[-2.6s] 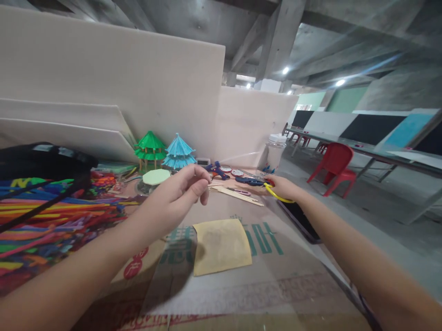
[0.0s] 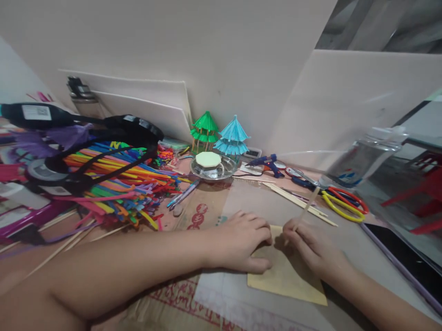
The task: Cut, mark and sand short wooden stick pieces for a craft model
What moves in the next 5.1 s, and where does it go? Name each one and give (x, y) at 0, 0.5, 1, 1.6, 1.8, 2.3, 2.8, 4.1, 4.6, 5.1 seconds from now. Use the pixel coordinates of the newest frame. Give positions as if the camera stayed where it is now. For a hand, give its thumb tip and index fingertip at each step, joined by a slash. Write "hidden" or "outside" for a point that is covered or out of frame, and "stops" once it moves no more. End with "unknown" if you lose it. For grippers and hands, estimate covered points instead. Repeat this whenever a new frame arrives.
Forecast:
thin wooden stick: (305, 209) (304, 208) (299, 214) (302, 209) (300, 215) (299, 221) (295, 217) (291, 213) (293, 210) (305, 211)
left hand: (270, 270)/(268, 247) (270, 269)/(268, 247) (270, 268)/(267, 247) (270, 269)/(267, 246) (271, 268)/(268, 246) (270, 268)/(268, 247) (269, 268)/(268, 247) (266, 263)/(266, 247) (264, 261)/(266, 248) (270, 241)/(269, 238)
right hand: (283, 228)/(281, 244) (283, 228)/(282, 243) (283, 226)/(283, 242) (283, 229)/(282, 244) (282, 230)/(280, 246) (281, 230)/(280, 247) (280, 229)/(280, 248) (277, 230)/(279, 245) (277, 229)/(278, 244) (300, 210)/(294, 222)

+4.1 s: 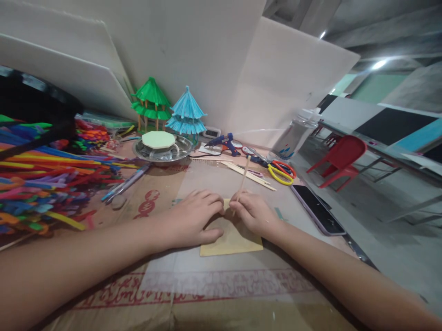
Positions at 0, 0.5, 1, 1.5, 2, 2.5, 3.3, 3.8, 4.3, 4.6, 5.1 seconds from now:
thin wooden stick: (241, 185) (242, 182) (250, 181) (246, 185) (240, 173) hidden hidden hidden hidden hidden hidden
thin wooden stick: hidden hidden hidden hidden hidden hidden (252, 172) (248, 183) (253, 180) (245, 180) (246, 181)
left hand: (220, 232)/(221, 219) (218, 231)/(221, 219) (223, 212)/(222, 210) (226, 212)/(226, 213) (219, 210)/(219, 212) (219, 219)/(220, 215) (225, 211)/(223, 206) (222, 209)/(221, 215) (225, 207)/(216, 216) (224, 208)/(222, 210) (223, 208)/(217, 215)
right hand: (229, 201)/(231, 214) (229, 201)/(230, 214) (246, 181)/(242, 192) (238, 190)/(234, 197) (252, 178)/(255, 183) (226, 167)/(227, 164) (242, 178)/(242, 190) (226, 198)/(222, 209) (240, 184)/(234, 192) (239, 185)/(233, 192) (236, 185)/(233, 192)

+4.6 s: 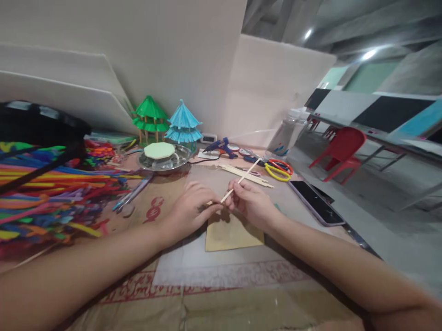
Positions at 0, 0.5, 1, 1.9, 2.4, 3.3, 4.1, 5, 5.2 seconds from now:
left hand: (224, 207)/(222, 210) (222, 207)/(218, 215) (223, 207)/(220, 208) (223, 211)/(223, 214) (222, 210)/(222, 212) (221, 225)/(216, 230) (224, 213)/(222, 216) stops

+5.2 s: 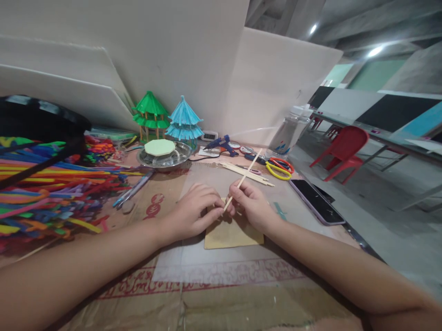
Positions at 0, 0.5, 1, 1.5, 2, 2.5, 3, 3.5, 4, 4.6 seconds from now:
thin wooden stick: (242, 180) (245, 175) (235, 182) (232, 182) (233, 184) (235, 182) (234, 181) (231, 189) stops
left hand: (224, 210)/(222, 215) (221, 223)/(223, 207) (222, 227)/(220, 208) stops
right hand: (230, 187)/(231, 195) (226, 195)/(228, 204) (224, 202)/(224, 210) (221, 201)/(220, 209) (221, 201)/(221, 210) (223, 200)/(223, 208) (223, 202)/(223, 209) stops

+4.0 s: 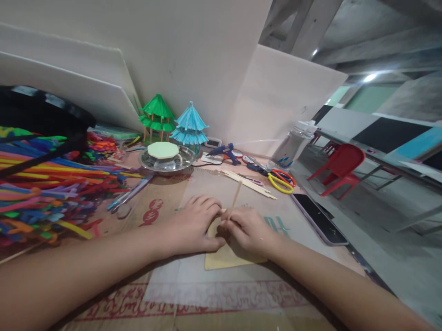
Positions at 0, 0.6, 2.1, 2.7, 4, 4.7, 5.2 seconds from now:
thin wooden stick: (233, 205) (232, 202) (248, 185) (245, 192) (241, 194) (263, 177) (263, 171)
left hand: (221, 240)/(219, 222) (222, 240)/(218, 221) (221, 239)/(221, 218) (227, 222)/(226, 221) (229, 225)/(229, 228) (222, 219)/(226, 216) (218, 220)/(223, 215)
right hand: (224, 217)/(224, 227) (223, 214)/(224, 224) (234, 195)/(236, 206) (238, 194)/(234, 206) (235, 199)/(232, 207) (241, 195)/(239, 204) (241, 192)/(242, 200)

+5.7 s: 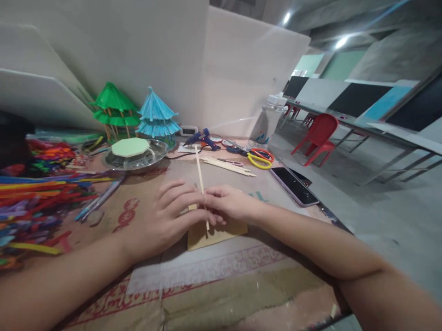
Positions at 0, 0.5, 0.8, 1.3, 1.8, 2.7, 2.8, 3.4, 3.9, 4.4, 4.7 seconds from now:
scissors with yellow and red handles: (253, 155) (253, 155) (251, 156) (256, 153) (262, 145) (239, 169) stops
thin wooden stick: (202, 188) (194, 192) (211, 148) (200, 142) (178, 114) (183, 114) (183, 114) (181, 114) (183, 111) (184, 115) (186, 115)
left hand: (194, 214)/(209, 215) (194, 208)/(211, 205) (212, 152)/(212, 156) (201, 143)/(208, 148) (181, 117)/(190, 124) (181, 121)/(186, 125) (180, 124)/(185, 125) (170, 121)/(178, 124) (174, 116)/(182, 123) (175, 123)/(182, 131) (175, 121)/(183, 128)
right hand: (192, 196)/(203, 210) (228, 162)/(223, 164) (253, 155)/(254, 150) (257, 153)/(255, 144) (263, 153)/(240, 138) (228, 193)/(211, 161) (229, 193)/(212, 161) (212, 186)/(216, 168) (216, 190)/(214, 166) (215, 187)/(215, 168) (215, 182)/(220, 166)

